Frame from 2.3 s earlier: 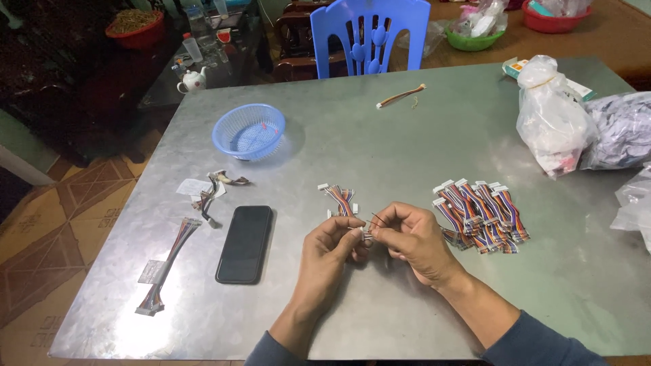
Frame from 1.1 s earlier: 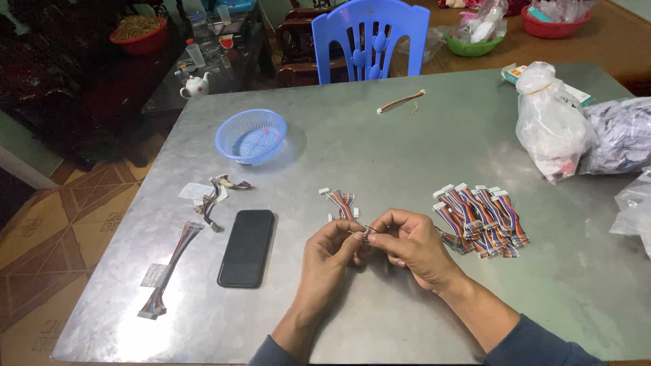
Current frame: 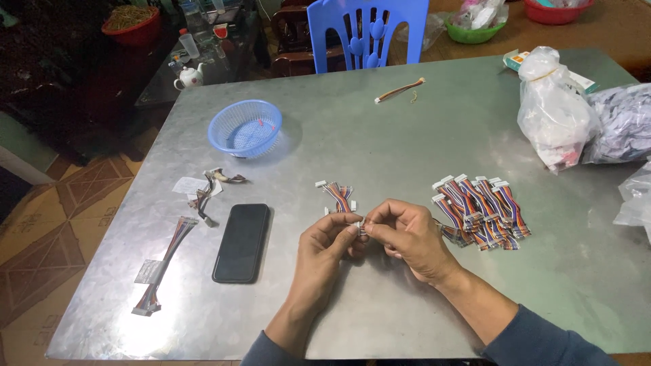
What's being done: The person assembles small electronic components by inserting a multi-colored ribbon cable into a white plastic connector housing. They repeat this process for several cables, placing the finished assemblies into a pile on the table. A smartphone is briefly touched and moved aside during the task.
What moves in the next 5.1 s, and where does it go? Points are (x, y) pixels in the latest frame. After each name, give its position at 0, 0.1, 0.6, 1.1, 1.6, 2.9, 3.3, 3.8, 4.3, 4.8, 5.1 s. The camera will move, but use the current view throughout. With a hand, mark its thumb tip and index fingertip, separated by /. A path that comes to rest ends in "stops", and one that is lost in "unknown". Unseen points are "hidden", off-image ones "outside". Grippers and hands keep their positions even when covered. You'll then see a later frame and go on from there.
multi-colored ribbon cable with white connector: (364, 230) (363, 230) (363, 231) (364, 232) (364, 232) (390, 213) (401, 215) (403, 209) (405, 203) (407, 196) (407, 196)
multi-colored ribbon cable: hidden hidden hidden hidden hidden (334, 243) (334, 243) (331, 232) (385, 223) (370, 214) (374, 220)
left hand: (355, 228)/(360, 220) (356, 229)/(362, 221) (356, 226)/(358, 224) (355, 226)/(358, 224) (354, 227)/(360, 223) (327, 210)/(335, 209) (339, 236)/(315, 244) (323, 245)/(321, 248) (371, 245)/(362, 237) (364, 230)/(362, 240) (364, 235)/(362, 244)
right hand: (365, 227)/(368, 230) (366, 227)/(368, 231) (367, 225)/(369, 230) (369, 221)/(373, 230) (368, 225)/(373, 233) (383, 212)/(392, 214) (395, 207)/(402, 208) (384, 220)/(395, 220) (368, 213)/(375, 218) (364, 219)/(358, 218) (360, 228)/(361, 224)

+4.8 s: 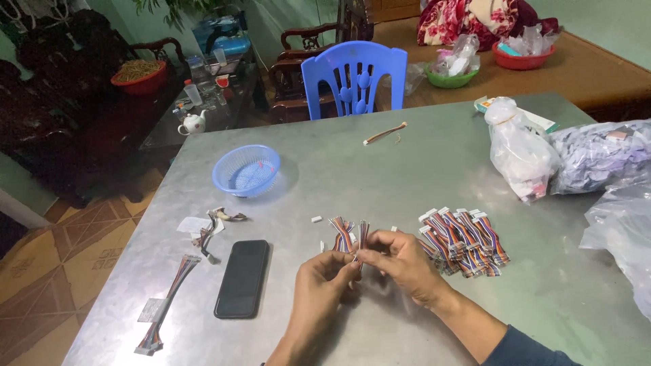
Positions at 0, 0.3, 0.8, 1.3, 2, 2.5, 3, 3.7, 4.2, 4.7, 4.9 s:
multi-colored ribbon cable: (361, 246) (365, 251) (368, 257) (364, 255) (379, 248) (373, 251) stops
white plastic connector housing: hidden hidden (316, 261) hidden hidden (306, 257) (312, 259) (353, 253) stops
left hand: (358, 262)/(357, 271) (359, 267)/(357, 275) (368, 272)/(365, 276) (353, 260)/(358, 268) (314, 259)/(324, 254) (318, 267)/(310, 256) (306, 262)/(312, 258) (354, 259)/(350, 250) (354, 259)/(353, 251) (351, 258)/(350, 246) (349, 257)/(349, 251)
right hand: (358, 251)/(353, 251) (355, 260)/(355, 257) (361, 247)/(370, 254) (360, 250)/(372, 260) (365, 244)/(371, 243) (361, 253)/(365, 253) (367, 253)/(373, 250) (360, 256)/(368, 257) (361, 252)/(365, 254) (360, 255)/(364, 259) (362, 253)/(363, 253)

